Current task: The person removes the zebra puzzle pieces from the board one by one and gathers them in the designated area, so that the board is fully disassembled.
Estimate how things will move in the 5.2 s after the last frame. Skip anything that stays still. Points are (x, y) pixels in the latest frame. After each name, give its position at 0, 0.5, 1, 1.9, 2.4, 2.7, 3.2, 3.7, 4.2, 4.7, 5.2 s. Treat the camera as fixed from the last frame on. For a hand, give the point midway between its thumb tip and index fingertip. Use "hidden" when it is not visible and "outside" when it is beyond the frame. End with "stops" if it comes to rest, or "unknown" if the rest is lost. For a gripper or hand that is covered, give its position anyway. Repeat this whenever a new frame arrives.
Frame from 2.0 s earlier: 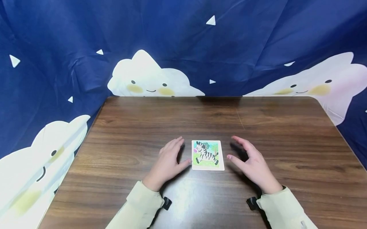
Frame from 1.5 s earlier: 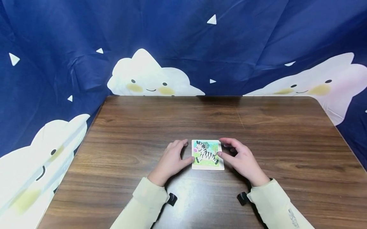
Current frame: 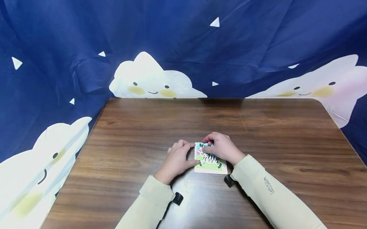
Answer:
puzzle corner piece with zebra ear and blue sky: (200, 148) (200, 148) (201, 147) (201, 145) (207, 144) (212, 143) (224, 139) (234, 137) (240, 136) stops
right hand: (207, 147) (207, 147) (207, 145) (209, 143) (215, 141) (220, 140) (232, 136) (242, 134) (248, 133) (248, 132) (247, 136)

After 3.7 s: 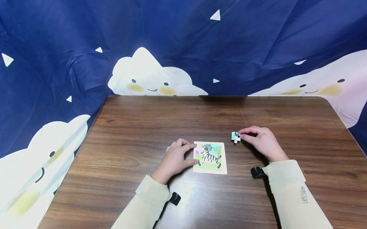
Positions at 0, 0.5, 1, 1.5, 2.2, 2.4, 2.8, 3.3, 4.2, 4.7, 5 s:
right hand: (244, 134) (250, 133) (250, 131) (249, 135) (251, 133) (250, 132) (246, 133) (232, 138) (216, 148) stops

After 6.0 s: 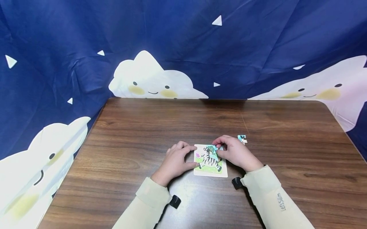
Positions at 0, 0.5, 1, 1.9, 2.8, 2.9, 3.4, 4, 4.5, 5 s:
puzzle edge piece with dark green tree: (211, 149) (218, 146) (228, 143) (245, 139) (259, 138) (260, 138) (261, 138) (260, 138) hidden hidden
right hand: (220, 148) (227, 144) (236, 141) (254, 137) (267, 136) (268, 136) (269, 136) (267, 135) (253, 137) (240, 142)

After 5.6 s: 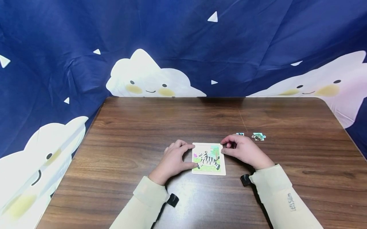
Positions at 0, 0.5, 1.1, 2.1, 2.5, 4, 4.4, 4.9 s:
puzzle corner piece with light green foliage: (215, 149) (215, 149) (215, 150) (214, 149) (217, 148) (256, 139) (267, 137) (276, 136)
right hand: (226, 147) (222, 152) (222, 151) (222, 149) (225, 148) (262, 139) (274, 137) (283, 136)

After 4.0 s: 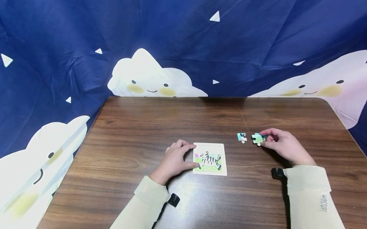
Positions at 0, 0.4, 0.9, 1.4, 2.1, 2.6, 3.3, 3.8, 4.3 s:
puzzle corner piece with light green foliage: (257, 139) (269, 137) (278, 136) stops
right hand: (264, 139) (275, 137) (284, 136) (287, 136) (285, 136) (270, 133) (240, 140) (223, 149) (212, 156)

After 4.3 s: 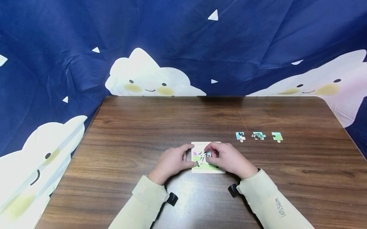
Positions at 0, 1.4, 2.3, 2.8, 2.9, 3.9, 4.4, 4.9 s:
puzzle piece with zebra muzzle and pink butterfly: (198, 155) (198, 155) (199, 154) (202, 153) (203, 153) (226, 156) (245, 154) (245, 154)
right hand: (210, 155) (206, 157) (207, 155) (212, 153) (213, 153) (235, 155) (251, 153) (253, 152)

